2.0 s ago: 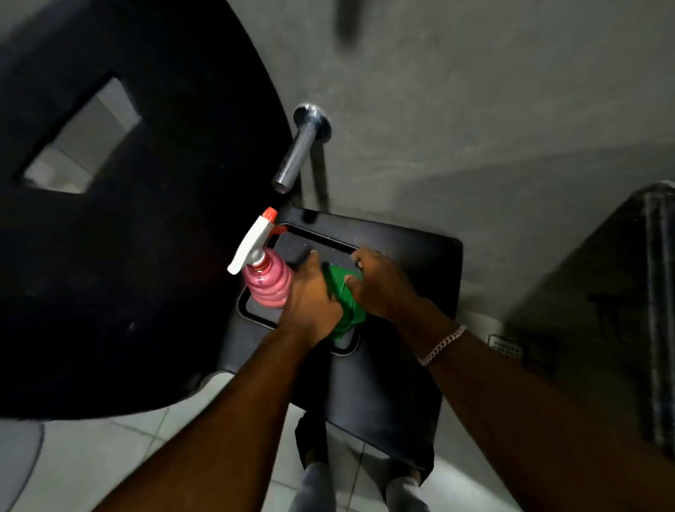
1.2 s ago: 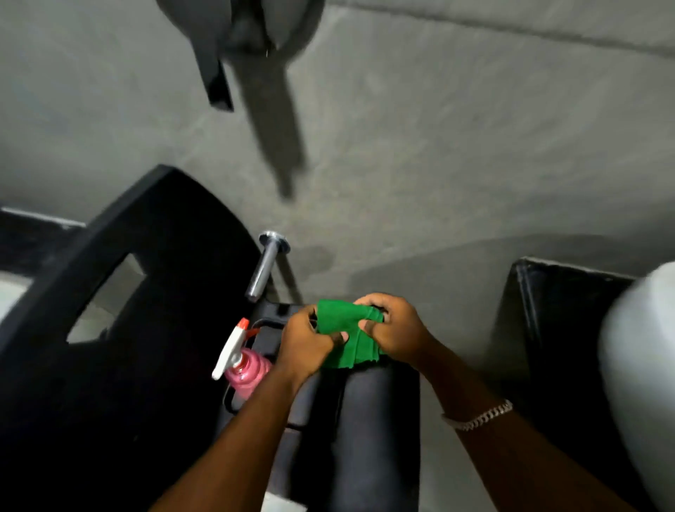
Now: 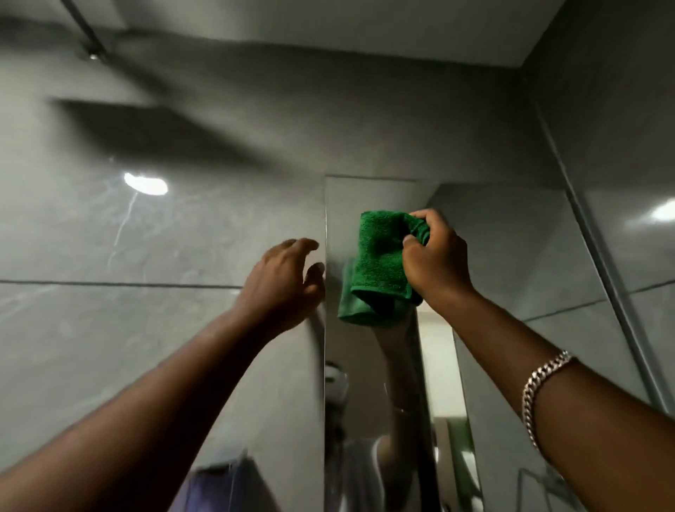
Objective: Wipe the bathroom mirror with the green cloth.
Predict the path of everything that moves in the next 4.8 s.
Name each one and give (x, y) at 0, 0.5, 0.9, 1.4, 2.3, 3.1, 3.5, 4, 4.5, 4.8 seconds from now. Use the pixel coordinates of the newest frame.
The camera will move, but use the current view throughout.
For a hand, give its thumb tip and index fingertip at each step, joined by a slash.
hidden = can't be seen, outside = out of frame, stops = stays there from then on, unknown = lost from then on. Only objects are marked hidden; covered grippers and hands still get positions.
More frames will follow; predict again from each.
green cloth: (386, 257) (356, 220) (336, 207) (355, 204) (372, 240) (342, 278) (383, 292) (367, 342) (409, 341) (362, 417)
left hand: (322, 262)/(319, 237) (305, 239)/(288, 195) (310, 234)/(292, 188) (303, 236)/(289, 195) (307, 264)/(295, 223) (297, 292)/(267, 250) (310, 330)/(280, 278) (305, 353)/(293, 293) (313, 372)/(292, 312) (316, 369)/(293, 314)
right hand: (411, 235)/(410, 217) (361, 207)/(365, 189) (324, 210)/(327, 178) (347, 197)/(350, 170) (364, 231)/(364, 201) (326, 296)/(325, 260) (364, 292)/(371, 258) (349, 344)/(356, 303) (393, 337)/(404, 301) (346, 459)/(335, 403)

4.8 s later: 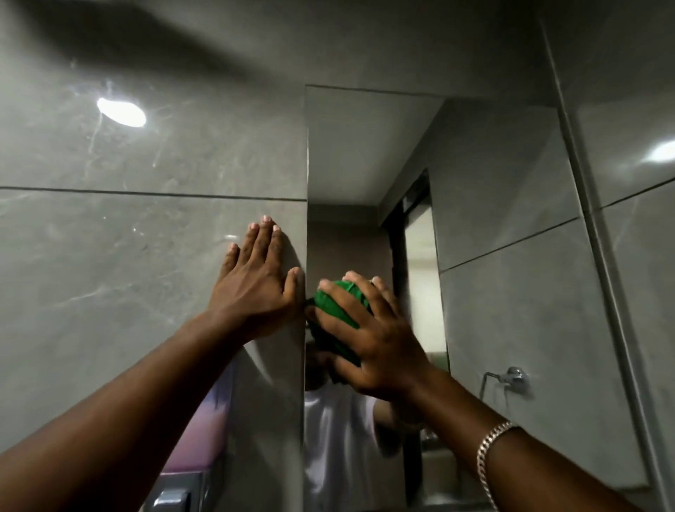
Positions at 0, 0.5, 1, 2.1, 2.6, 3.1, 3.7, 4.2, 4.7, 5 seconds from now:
green cloth: (340, 311) (322, 332) (371, 301) (396, 389) (468, 434) (513, 351) (559, 266) (537, 149) (454, 111) (378, 106)
left hand: (297, 268)/(274, 221) (304, 281)/(282, 240) (307, 313)/(282, 270) (338, 360)/(317, 301) (404, 363)/(386, 299) unknown
right hand: (324, 346)/(315, 300) (304, 379)/(297, 333) (356, 298)/(382, 266) (385, 394)/(400, 355) (445, 442)/(474, 409) unknown

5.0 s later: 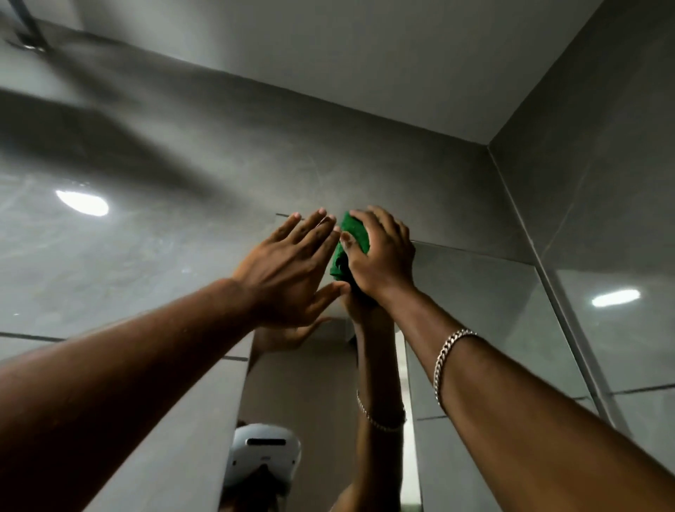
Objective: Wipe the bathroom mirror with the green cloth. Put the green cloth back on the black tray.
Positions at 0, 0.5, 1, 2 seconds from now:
green cloth: (353, 245) (232, 324) hidden hidden
left hand: (346, 282)/(337, 220) (209, 323)/(212, 328) unknown
right hand: (346, 235)/(352, 213) (208, 355)/(215, 295) unknown

